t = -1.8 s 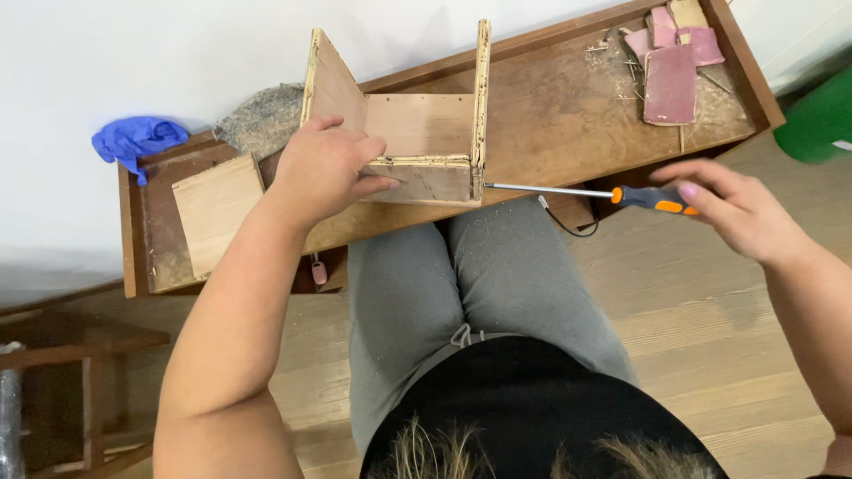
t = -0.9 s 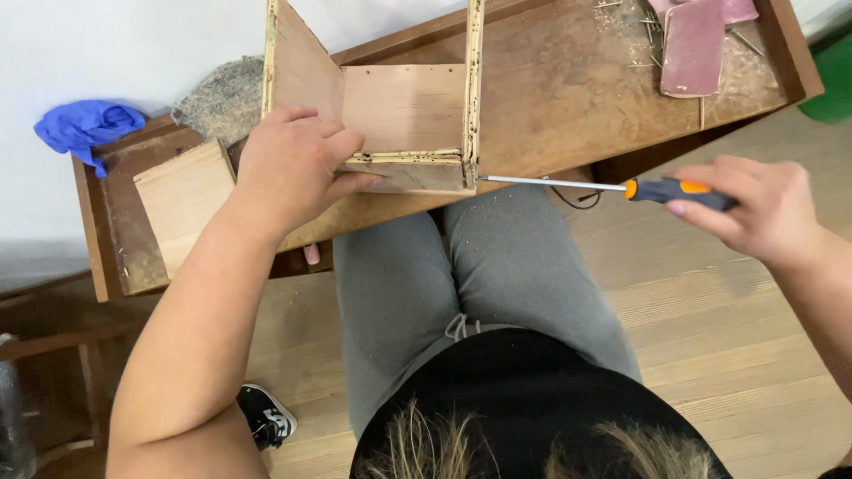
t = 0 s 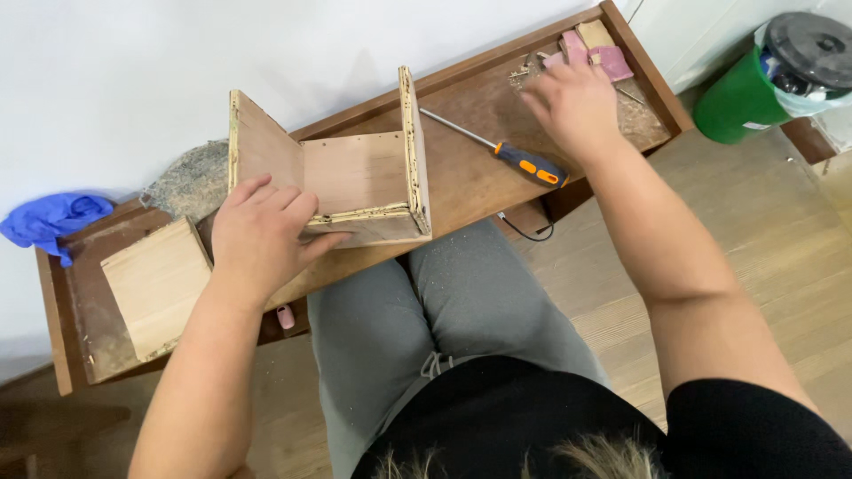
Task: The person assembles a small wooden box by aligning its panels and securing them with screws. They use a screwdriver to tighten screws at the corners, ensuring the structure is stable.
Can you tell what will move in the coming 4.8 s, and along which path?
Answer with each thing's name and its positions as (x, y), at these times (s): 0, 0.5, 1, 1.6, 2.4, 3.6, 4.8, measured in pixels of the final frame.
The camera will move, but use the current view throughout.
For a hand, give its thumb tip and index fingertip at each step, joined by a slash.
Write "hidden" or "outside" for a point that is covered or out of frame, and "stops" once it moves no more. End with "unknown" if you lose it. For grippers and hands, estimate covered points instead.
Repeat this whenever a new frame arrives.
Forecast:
gray and orange screwdriver: (499, 149) (499, 149) (499, 149) (499, 149) (499, 149) (563, 240) (561, 226)
left hand: (341, 236)/(303, 219) (353, 226)/(299, 206) (388, 229)/(342, 221) (389, 228)/(344, 223) (393, 228)/(343, 222) stops
right hand: (520, 98)/(527, 90) (520, 105)/(522, 99) (447, 234)/(450, 234) (436, 233)/(437, 235) (434, 235)/(434, 226) (579, 248)/(580, 233) (605, 247)/(602, 219)

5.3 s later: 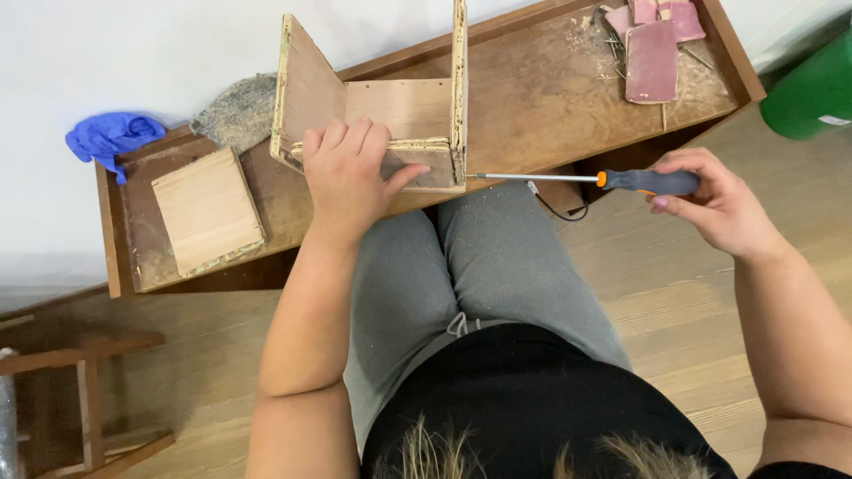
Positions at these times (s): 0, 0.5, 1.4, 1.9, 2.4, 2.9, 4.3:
right hand: (661, 204)/(661, 174) (665, 204)/(677, 180) (690, 193)/(694, 178) (690, 212)/(700, 195) (655, 202)/(679, 198) (654, 212)/(665, 180) (644, 194)/(648, 158)

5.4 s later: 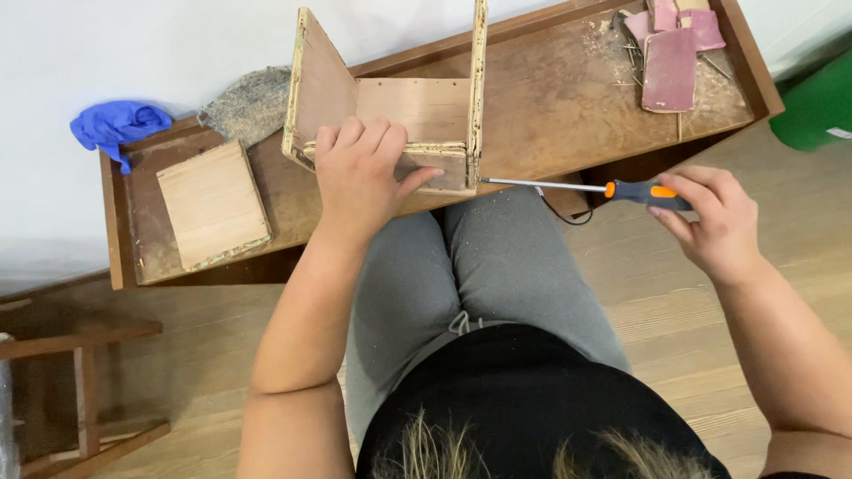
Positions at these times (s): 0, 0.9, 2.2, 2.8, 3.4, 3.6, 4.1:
gray and orange screwdriver: (610, 190) (605, 185) (598, 204) (598, 208) (557, 113) (554, 97) (554, 97)
left hand: (449, 166)/(390, 153) (447, 167)/(389, 152) (450, 167)/(392, 154) (451, 167)/(393, 154) (436, 174)/(395, 152) (371, 185)/(334, 147) (367, 177)/(335, 164)
right hand: (652, 201)/(664, 176) (644, 205)/(650, 172) (626, 208)/(616, 227) (625, 200)/(612, 225) (578, 152)/(593, 114) (498, 184)/(519, 127) (395, 173)/(447, 154)

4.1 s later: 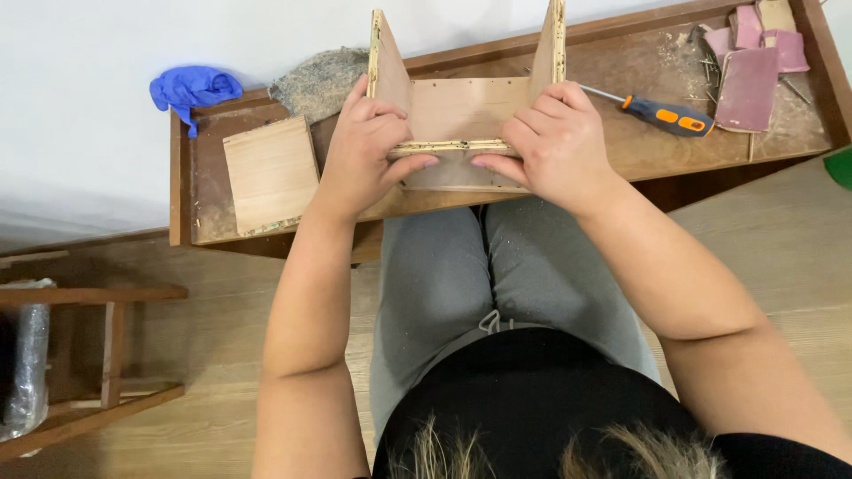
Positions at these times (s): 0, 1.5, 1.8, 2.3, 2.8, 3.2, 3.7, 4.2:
open plywood box: (466, 113) (453, 101) (451, 94) (449, 87) stops
small metal screw: hidden hidden hidden hidden hidden (568, 124) (546, 121) (549, 128)
left hand: (436, 160)/(405, 143) (512, 187)/(527, 121) (515, 176)/(527, 118) (545, 127)/(535, 73) stops
right hand: (466, 158)/(521, 144) (501, 55)/outside (497, 49)/outside (681, 32)/(673, 37) (695, 47)/(692, 51) (570, 134)/(578, 116) (547, 127)/(551, 118) (547, 140)/(553, 123)

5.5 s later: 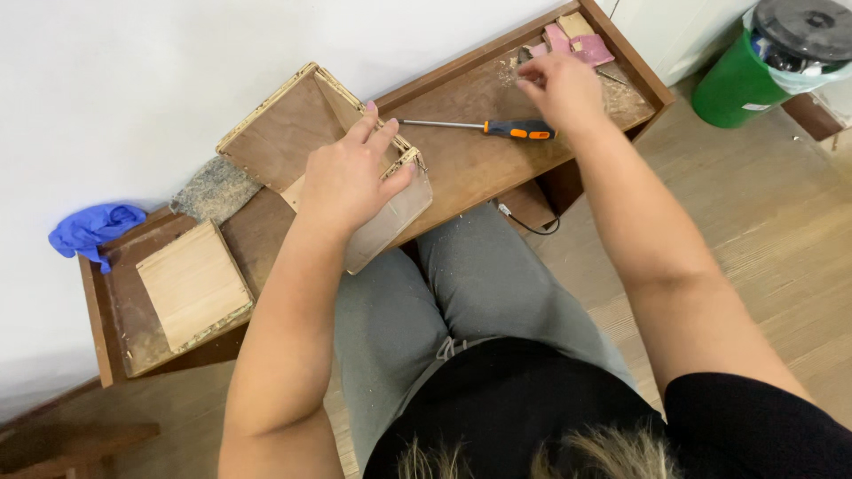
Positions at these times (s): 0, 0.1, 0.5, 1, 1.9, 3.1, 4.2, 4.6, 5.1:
right hand: (512, 89)/(513, 79) (529, 84)/(529, 68) (525, 85)/(526, 84) (486, 122)/(487, 117) (424, 188)/(427, 177) (511, 96)/(510, 95) (436, 205)/(437, 211) (432, 202)/(433, 208) (434, 203)/(433, 192)

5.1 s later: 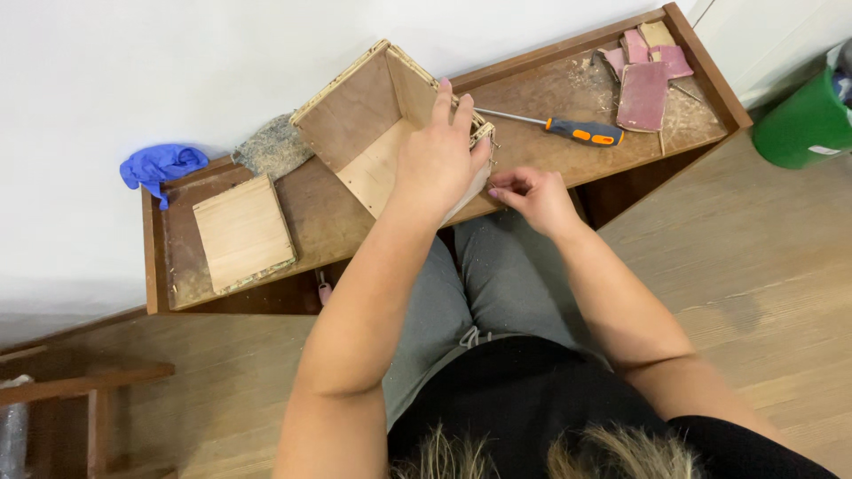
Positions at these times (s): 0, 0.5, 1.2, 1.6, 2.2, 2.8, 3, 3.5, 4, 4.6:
gray and orange screwdriver: (547, 124) (547, 124) (547, 124) (549, 125) (616, 192) (613, 192) (614, 193) (614, 200) (613, 197) (612, 192)
right hand: (490, 193)/(491, 182) (490, 196)/(491, 172) (492, 198)/(488, 171) (561, 145)/(565, 120) (628, 201)/(634, 186) (628, 196)/(635, 186) (626, 196)/(635, 190) (639, 194)/(630, 204) (646, 217)/(648, 196) (657, 210)/(659, 198)

